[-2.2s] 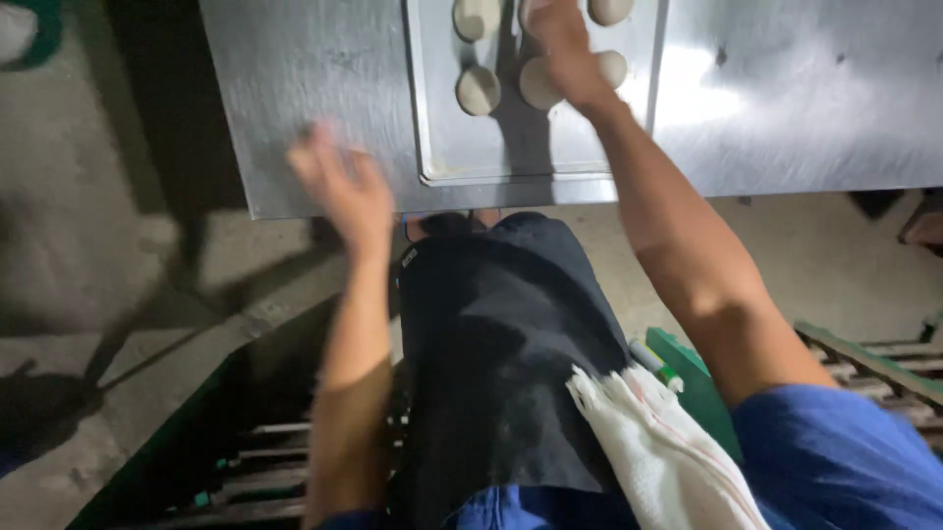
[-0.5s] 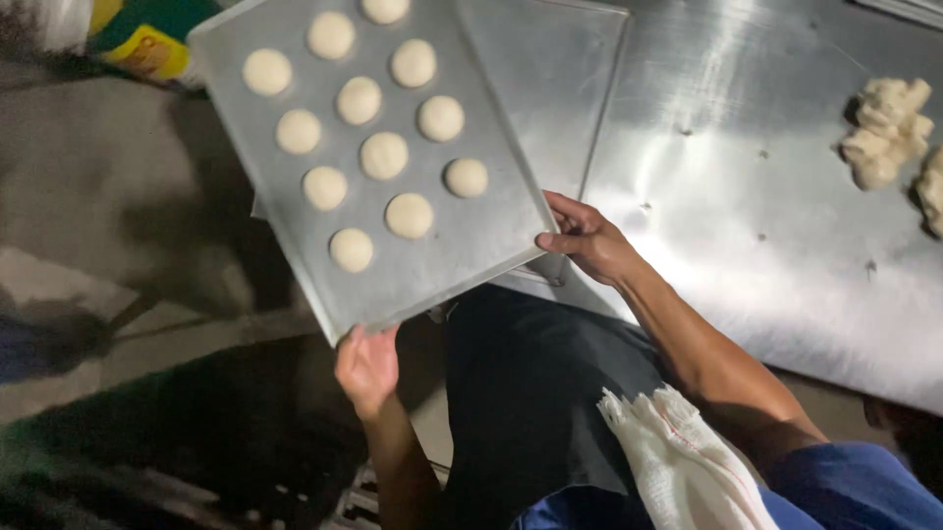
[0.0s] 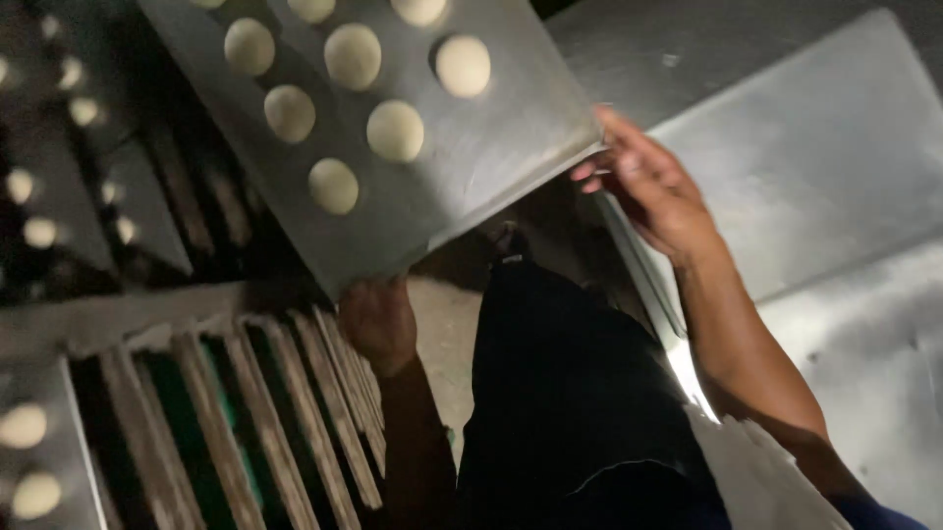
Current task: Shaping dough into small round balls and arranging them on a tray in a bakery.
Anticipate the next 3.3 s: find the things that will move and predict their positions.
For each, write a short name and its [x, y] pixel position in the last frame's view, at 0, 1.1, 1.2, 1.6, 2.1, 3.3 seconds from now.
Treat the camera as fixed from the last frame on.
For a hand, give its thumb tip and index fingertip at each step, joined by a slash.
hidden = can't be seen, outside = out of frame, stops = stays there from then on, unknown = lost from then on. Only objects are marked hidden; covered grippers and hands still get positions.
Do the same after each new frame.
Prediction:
metal tray filled with dough balls: [368, 74] [261, 137] [276, 155] [286, 250] [216, 261] hidden
left hand: [348, 293]/[346, 254] [248, 263]/[223, 238] [277, 279]/[260, 255] [344, 332]/[339, 319] [265, 309]/[274, 310] [314, 298]/[301, 290]
right hand: [625, 159]/[598, 117] [539, 200]/[525, 202] [535, 199]/[521, 202] [588, 232]/[577, 234] [667, 246]/[650, 245] [913, 191]/[939, 158]

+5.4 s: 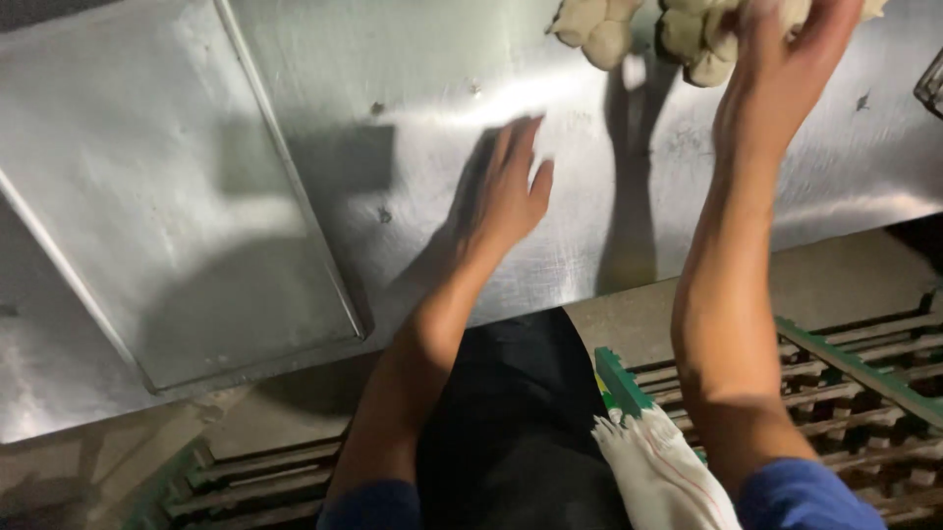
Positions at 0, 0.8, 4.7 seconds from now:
left hand: [546, 159]/[537, 115] [435, 182]/[413, 178] [458, 125]/[456, 131]
right hand: [752, 36]/[786, 22] [602, 187]/[622, 176] [507, 117]/[509, 119]

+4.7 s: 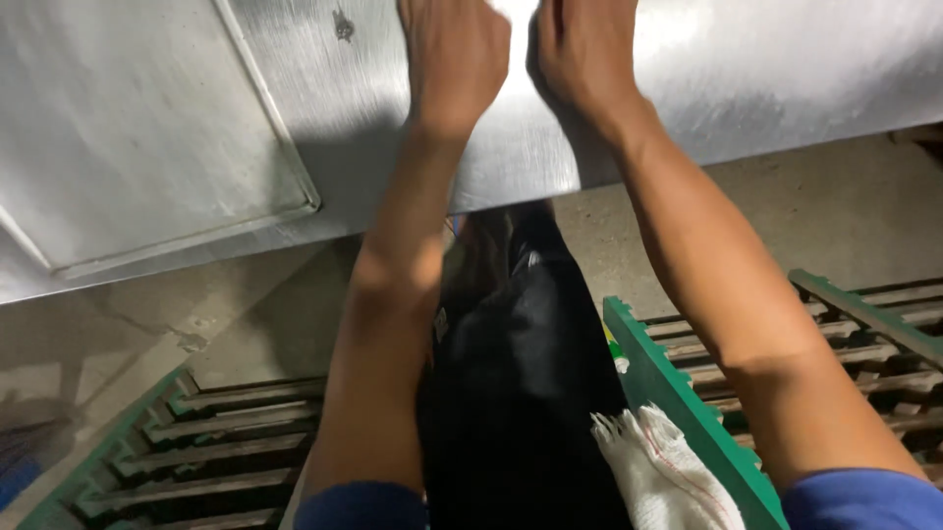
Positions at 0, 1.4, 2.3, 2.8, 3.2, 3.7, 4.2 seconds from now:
right hand: outside/[552, 1] outside outside [553, 75]/[547, 37] [657, 40]/[661, 16] [600, 43]/[601, 12] [582, 98]/[573, 59]

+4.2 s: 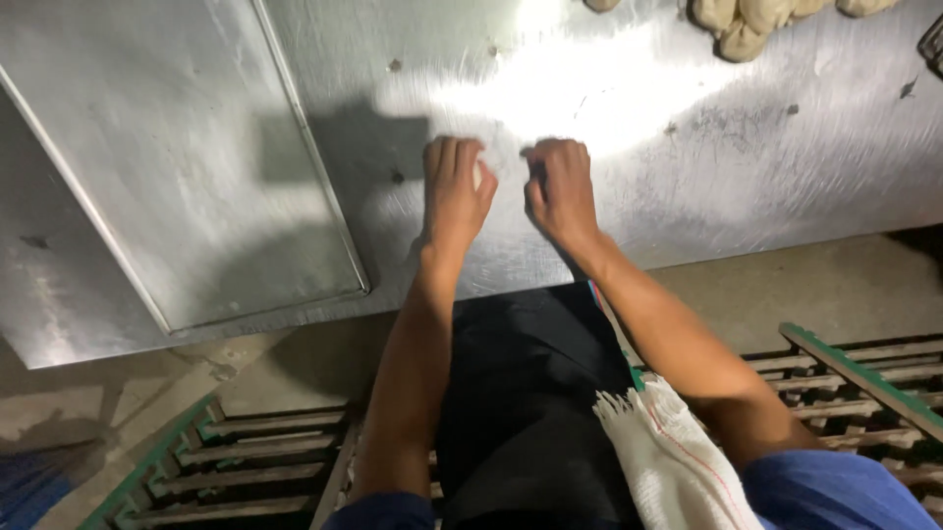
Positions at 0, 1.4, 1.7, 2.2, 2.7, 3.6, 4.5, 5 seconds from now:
small dough ball: hidden [450, 162] [425, 169] [188, 79] [222, 74] [199, 46] stops
small dough ball: hidden [559, 160] [569, 154] [582, 170] [396, 179] [266, 138] [218, 125] [218, 125]
left hand: [480, 166]/[477, 150] [473, 177]/[438, 133] [435, 177]/[409, 148] [191, 74]/[134, 60] [207, 75]/[153, 52] [219, 156]/[158, 109] [263, 138]/[198, 108] [614, 171]/[617, 125]
right hand: [543, 177]/[533, 153] [540, 168]/[549, 133] [542, 176]/[558, 135] [544, 180]/[565, 145] [334, 199]/[330, 163] [283, 169]/[293, 133] [672, 109]/[681, 101] outside

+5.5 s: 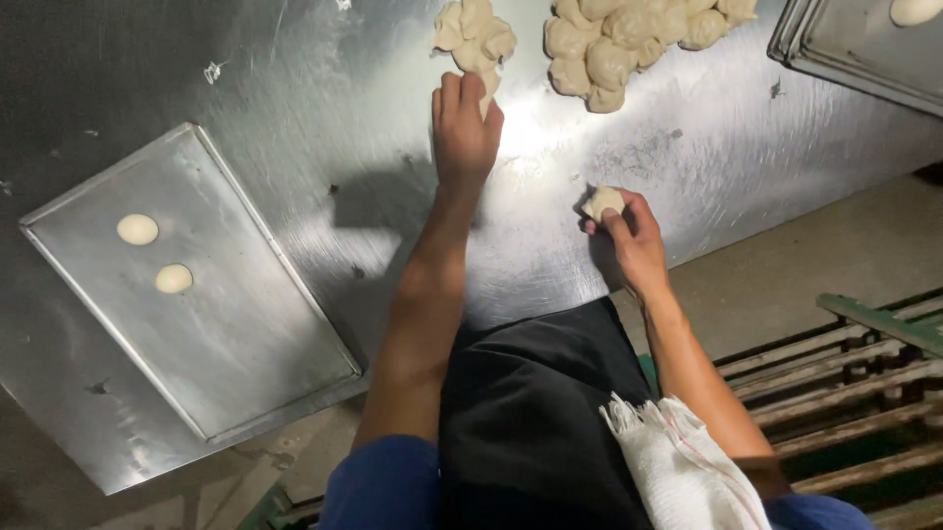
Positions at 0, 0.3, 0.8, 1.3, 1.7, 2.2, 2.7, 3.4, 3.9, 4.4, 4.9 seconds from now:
small dough piece: [604, 203] [586, 217] hidden hidden hidden hidden hidden hidden hidden hidden hidden
small dough piece: [482, 88] [437, 232] [417, 251] [401, 266] [390, 276] hidden hidden [367, 271] [376, 268] [384, 265] [393, 261]
left hand: [493, 108]/[482, 88] [447, 240]/[432, 237] [402, 260]/[385, 255] [443, 247]/[436, 246] [392, 292]/[385, 286] [375, 230]/[369, 232] unknown
right hand: [605, 211]/[602, 198] [587, 218]/[588, 205] [513, 230]/[523, 216] [482, 220]/[477, 212] [530, 238]/[529, 231] [522, 207]/[514, 200] [448, 210]/[446, 205] [533, 231]/[528, 223] [491, 165]/[500, 181] unknown

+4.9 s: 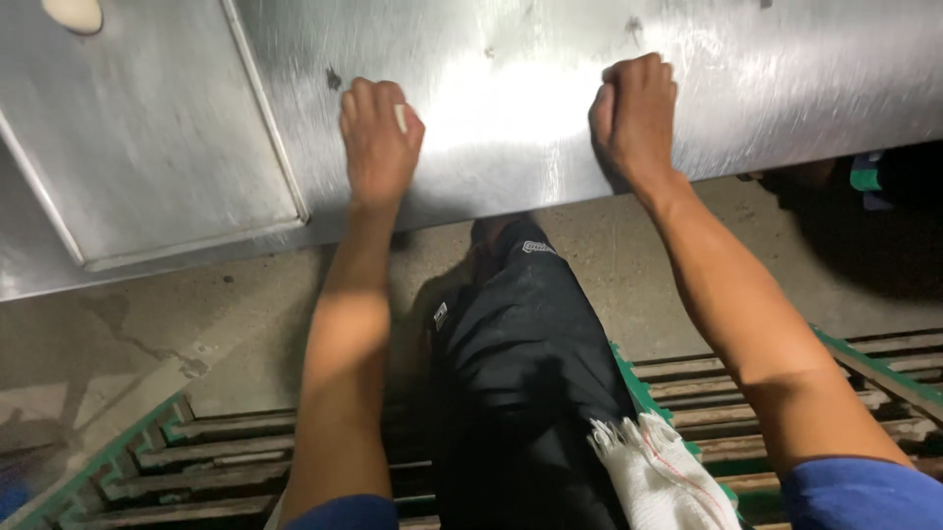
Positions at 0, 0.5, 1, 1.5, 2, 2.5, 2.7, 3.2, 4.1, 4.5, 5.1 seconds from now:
small dough piece: [398, 118] [396, 123] [394, 128] [393, 134] [428, 78] [468, 16] [442, 40] [381, 97] outside [408, 58] [442, 45]
left hand: [408, 110]/[398, 94] outside [490, 19]/[490, 2] [401, 126]/[394, 109] outside [473, 6]/outside [466, 52]/[460, 35] [393, 84]/[382, 63] outside [425, 43]/[415, 4] [470, 75]/outside
right hand: [606, 93]/[612, 78] [634, 7]/outside unknown

